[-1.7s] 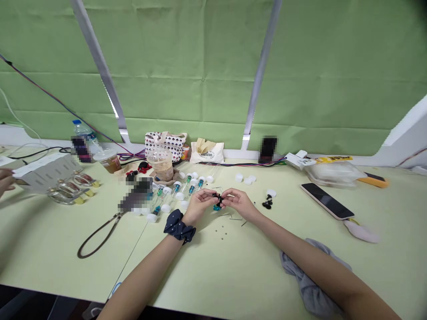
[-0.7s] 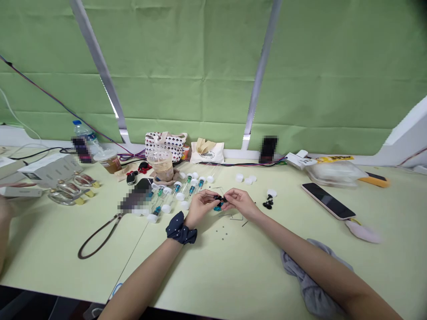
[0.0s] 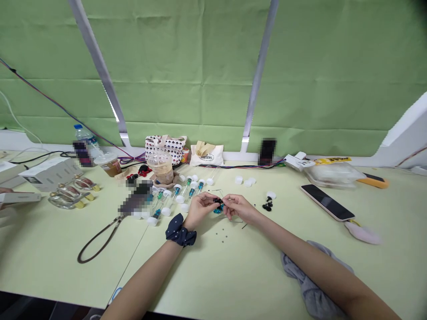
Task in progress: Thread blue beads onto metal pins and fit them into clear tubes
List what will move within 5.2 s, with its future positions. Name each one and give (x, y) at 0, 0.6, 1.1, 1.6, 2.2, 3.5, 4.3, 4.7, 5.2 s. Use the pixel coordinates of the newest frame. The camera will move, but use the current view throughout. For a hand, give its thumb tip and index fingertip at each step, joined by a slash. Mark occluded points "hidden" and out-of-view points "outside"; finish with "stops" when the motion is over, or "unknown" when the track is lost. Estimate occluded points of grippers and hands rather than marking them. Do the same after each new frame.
left hand: (219, 205)/(217, 199) (219, 206)/(217, 200) (222, 208)/(220, 202) (220, 208)/(218, 203) (218, 206)/(215, 203) (222, 210)/(216, 207) stops

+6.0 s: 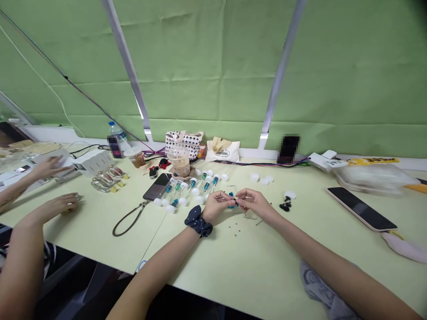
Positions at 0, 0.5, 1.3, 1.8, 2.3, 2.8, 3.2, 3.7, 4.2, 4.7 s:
black beads on a metal pin: (235, 201) (238, 199) (244, 208) (242, 223) (242, 227) (242, 227) (242, 228) (240, 227) stops
left hand: (236, 201)/(231, 200) (236, 204)/(233, 201) (241, 213)/(237, 205) (239, 228)/(235, 218) (238, 230)/(235, 220) (239, 231)/(236, 221) (238, 232)/(237, 222) (237, 231)/(236, 221) stops
right hand: (239, 198)/(238, 195) (243, 205)/(241, 198) (247, 206)/(248, 205) (242, 219)/(245, 222) (249, 234)/(247, 219) (247, 231)/(245, 216) (244, 225)/(243, 216) (243, 228)/(243, 216) (243, 230)/(243, 217) (242, 226)/(241, 218)

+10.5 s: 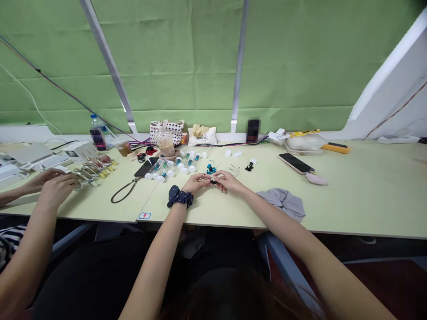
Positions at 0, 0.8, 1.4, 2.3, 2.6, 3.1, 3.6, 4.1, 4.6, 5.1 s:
left hand: (210, 182)/(211, 179) (209, 180)/(210, 177) (205, 177)/(205, 174) stops
right hand: (214, 178)/(214, 177) (219, 172)/(219, 173) (233, 167)/(233, 166) (232, 162)/(228, 162) (242, 159)/(240, 158) (244, 157)/(243, 155) (240, 158)/(238, 154) (238, 159)/(235, 156) (236, 158)/(236, 158) unknown

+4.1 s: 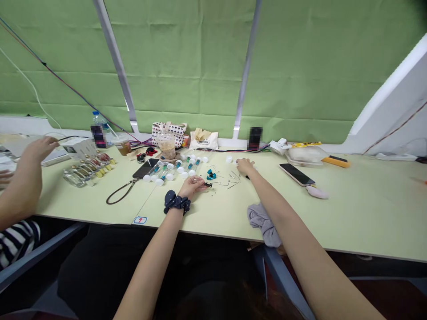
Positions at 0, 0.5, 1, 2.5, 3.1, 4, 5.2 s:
black beads on a metal pin: (208, 185) (207, 187) (207, 186) (194, 195) (196, 195) (195, 189) (186, 180)
clear tube with white end: (206, 157) (206, 157) hidden (217, 170) (212, 178) (198, 171) (175, 175)
left hand: (205, 181)/(202, 180) (205, 181)/(203, 181) (204, 180)/(203, 180) (203, 181)/(202, 187) (207, 189)/(207, 185) (199, 173)/(201, 179) (168, 168)/(181, 169)

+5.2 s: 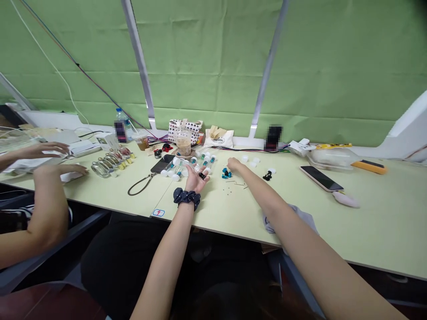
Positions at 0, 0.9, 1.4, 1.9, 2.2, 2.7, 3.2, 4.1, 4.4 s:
black beads on a metal pin: (202, 176) (207, 171) (210, 167) hidden hidden hidden hidden hidden hidden
clear tube with white end: (193, 171) (199, 168) (202, 169) (205, 169) (211, 169) (215, 177) (212, 171) stops
left hand: (186, 164)/(198, 165) (196, 164)/(198, 164) (200, 166)/(200, 164) (198, 164)/(204, 166) (206, 168)/(207, 169) (222, 181)/(221, 173) (217, 177)/(213, 170) stops

